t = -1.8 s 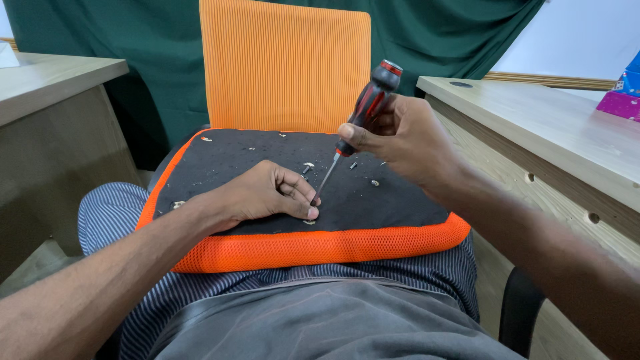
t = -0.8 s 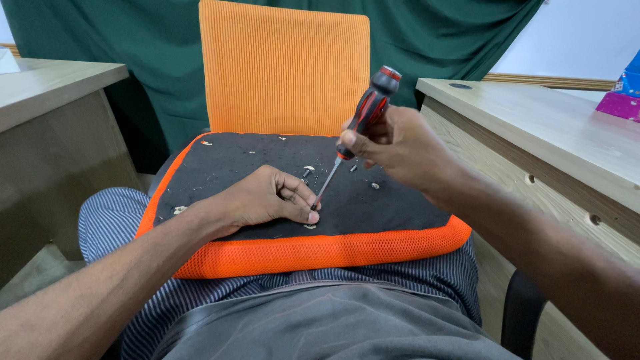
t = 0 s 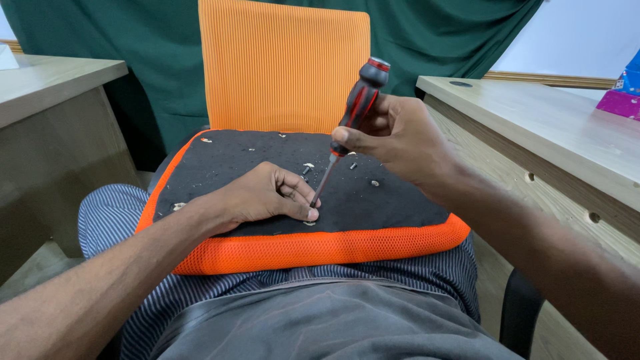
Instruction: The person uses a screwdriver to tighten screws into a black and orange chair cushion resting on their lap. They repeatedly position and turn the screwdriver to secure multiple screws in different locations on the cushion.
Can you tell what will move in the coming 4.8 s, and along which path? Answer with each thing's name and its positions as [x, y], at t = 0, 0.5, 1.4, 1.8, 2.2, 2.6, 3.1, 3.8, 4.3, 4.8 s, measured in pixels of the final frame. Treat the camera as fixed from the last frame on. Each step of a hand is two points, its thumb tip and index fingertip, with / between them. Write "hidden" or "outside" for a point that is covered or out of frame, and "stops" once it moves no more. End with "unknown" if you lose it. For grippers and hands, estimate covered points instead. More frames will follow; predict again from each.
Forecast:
right hand: [343, 137]/[349, 130] [338, 139]/[344, 128] [339, 138]/[344, 138] [344, 119]/[333, 123] [343, 125]/[332, 134] [341, 129]/[339, 139] [348, 113]/[333, 120] [342, 137]/[346, 130] [343, 139]/[350, 128] [341, 143]/[348, 130]

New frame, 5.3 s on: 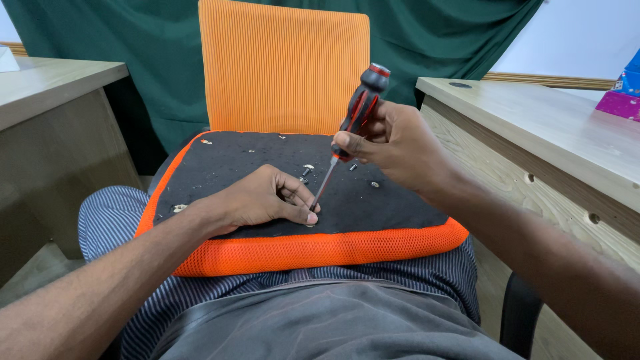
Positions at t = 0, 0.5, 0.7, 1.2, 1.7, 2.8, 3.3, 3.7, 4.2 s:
right hand: [343, 140]/[348, 133] [346, 138]/[348, 130] [348, 135]/[334, 116] [347, 138]/[343, 123] [344, 138]/[345, 127] [349, 131]/[347, 119] [349, 126]/[340, 114] [346, 128]/[352, 129] [347, 135]/[358, 129]

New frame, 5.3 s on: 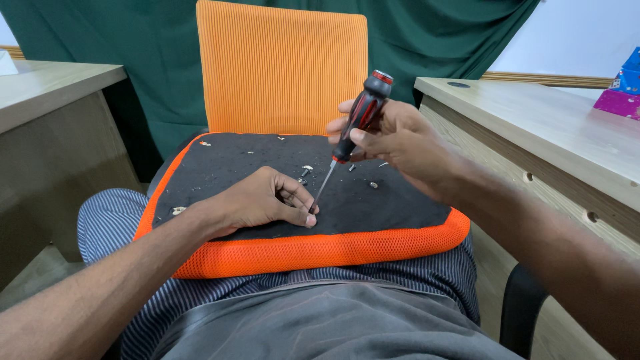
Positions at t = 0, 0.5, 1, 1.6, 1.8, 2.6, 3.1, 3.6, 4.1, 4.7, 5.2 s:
right hand: [352, 128]/[341, 110] [337, 134]/[335, 117] [345, 131]/[339, 112] [344, 134]/[356, 128] [343, 131]/[338, 116] [339, 139]/[351, 134] [337, 129]/[343, 122] [343, 134]/[341, 120] [339, 138]/[338, 122] [345, 140]/[355, 132] [341, 138]/[348, 130]

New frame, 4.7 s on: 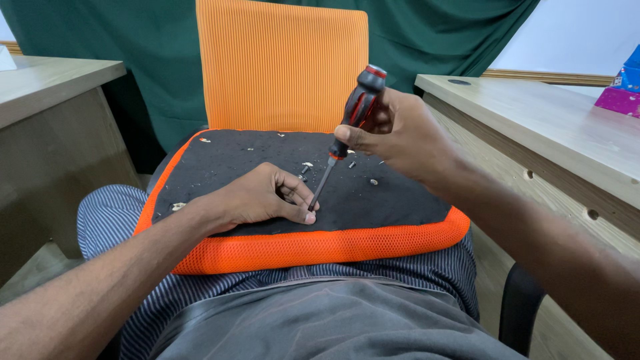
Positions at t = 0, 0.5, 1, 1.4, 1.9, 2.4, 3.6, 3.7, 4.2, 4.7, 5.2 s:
right hand: [345, 136]/[356, 128] [341, 134]/[348, 126] [340, 121]/[337, 110] [336, 133]/[339, 121] [345, 123]/[335, 110] [342, 133]/[336, 117] [345, 135]/[346, 127] [345, 128]/[340, 116] [344, 130]/[334, 114] [343, 133]/[337, 121] [343, 140]/[347, 128]

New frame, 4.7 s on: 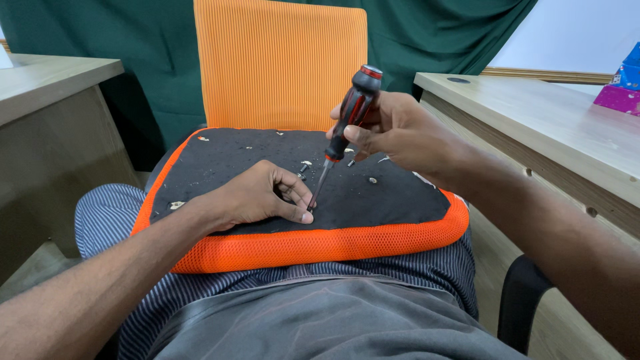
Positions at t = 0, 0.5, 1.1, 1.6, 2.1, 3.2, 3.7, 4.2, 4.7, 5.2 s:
right hand: [342, 131]/[336, 119] [342, 138]/[346, 127] [342, 134]/[352, 129] [350, 124]/[339, 110] [348, 137]/[336, 114] [341, 140]/[353, 133] [338, 138]/[349, 124] [345, 133]/[352, 126] [347, 119]/[343, 110] [345, 130]/[335, 102]

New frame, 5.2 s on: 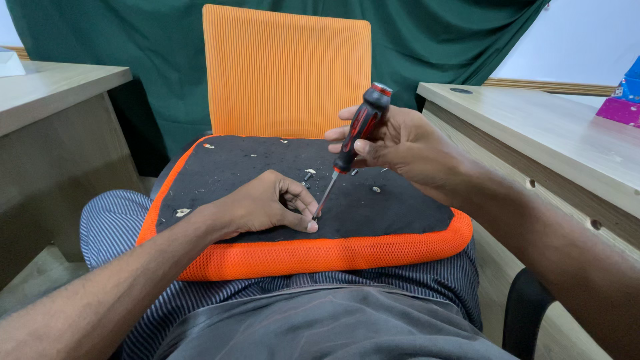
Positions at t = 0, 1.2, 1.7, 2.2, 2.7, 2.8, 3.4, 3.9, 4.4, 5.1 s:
black and red screwdriver: [350, 151] [347, 152] [340, 150] [345, 150] [344, 152] [343, 151] [343, 150] [330, 148] [340, 152] [345, 150]
left hand: [314, 232]/[317, 219] [314, 232]/[315, 220] [314, 231]/[316, 220] [313, 232]/[315, 220] [312, 231]/[313, 219] [312, 232]/[314, 220] [315, 228]/[316, 215] [315, 230]/[318, 219] [314, 230]/[315, 219] [317, 217]/[321, 214]
right hand: [351, 144]/[341, 115] [344, 148]/[354, 139] [332, 152]/[350, 144] [337, 150]/[352, 141] [339, 148]/[344, 133] [345, 146]/[332, 125] [340, 131]/[330, 127] [320, 132]/[326, 136] [336, 150]/[343, 140] [348, 145]/[338, 128]

